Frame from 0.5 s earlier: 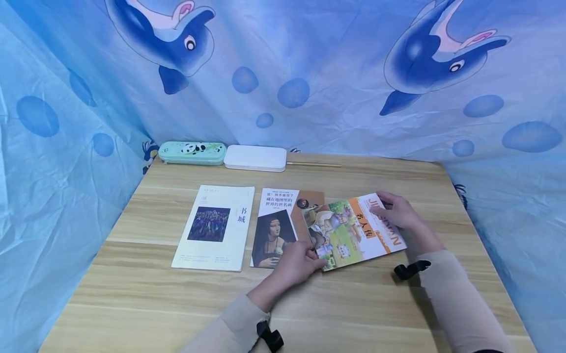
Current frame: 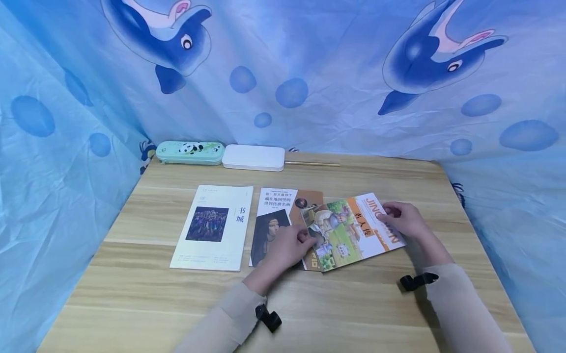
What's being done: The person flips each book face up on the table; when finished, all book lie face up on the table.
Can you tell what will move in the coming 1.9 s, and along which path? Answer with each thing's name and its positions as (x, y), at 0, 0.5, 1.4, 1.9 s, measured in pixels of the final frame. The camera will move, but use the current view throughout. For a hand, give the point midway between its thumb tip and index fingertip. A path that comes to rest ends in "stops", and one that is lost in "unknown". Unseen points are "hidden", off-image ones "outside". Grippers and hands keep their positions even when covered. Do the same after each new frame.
left hand: (309, 242) (308, 222) (315, 224) (319, 243)
right hand: (377, 212) (390, 231) (395, 223) (394, 216)

